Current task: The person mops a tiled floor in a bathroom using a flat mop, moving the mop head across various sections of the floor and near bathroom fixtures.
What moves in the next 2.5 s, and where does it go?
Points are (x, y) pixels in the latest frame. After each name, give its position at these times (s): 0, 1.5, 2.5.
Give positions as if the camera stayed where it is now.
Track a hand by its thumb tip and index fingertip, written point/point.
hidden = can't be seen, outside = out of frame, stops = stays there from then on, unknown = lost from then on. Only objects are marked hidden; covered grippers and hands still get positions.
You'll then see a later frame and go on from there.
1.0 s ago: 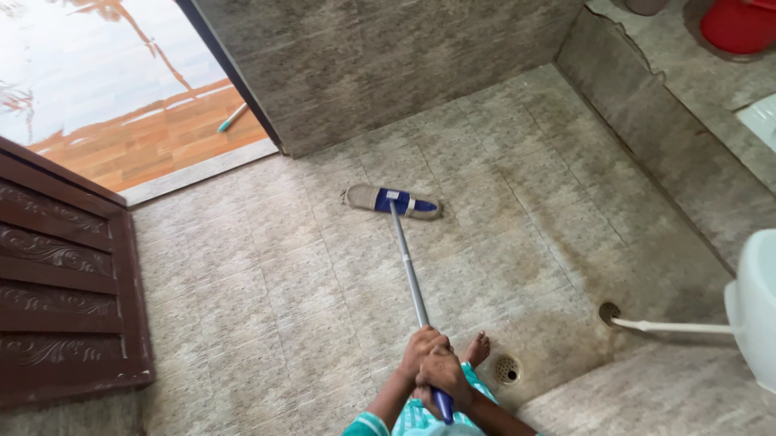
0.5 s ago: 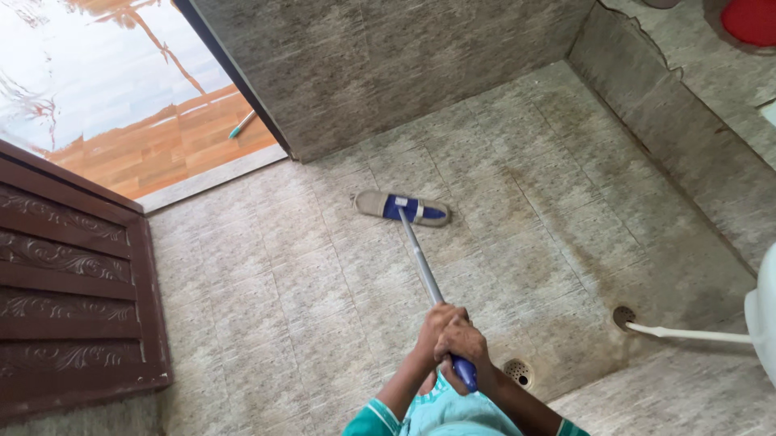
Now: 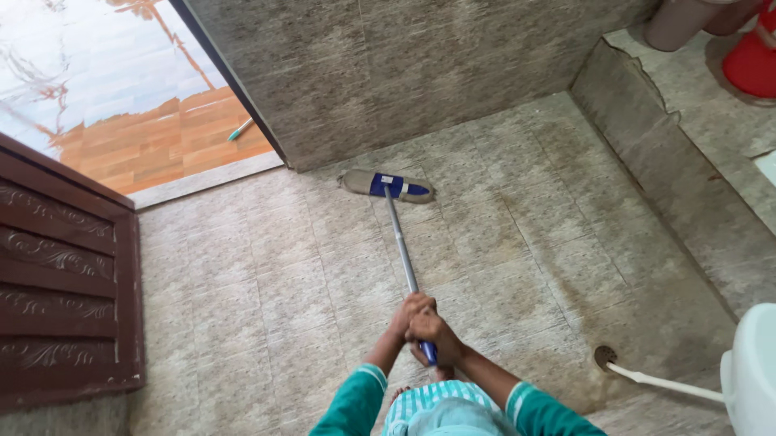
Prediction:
blue flat mop with silver handle: (399, 236) (411, 216) (409, 217)
left hand: (434, 312)/(432, 308) (444, 272)/(443, 271) (452, 274)/(447, 275)
right hand: (413, 341)/(414, 345) (434, 298)/(433, 298) (443, 300)/(443, 300)

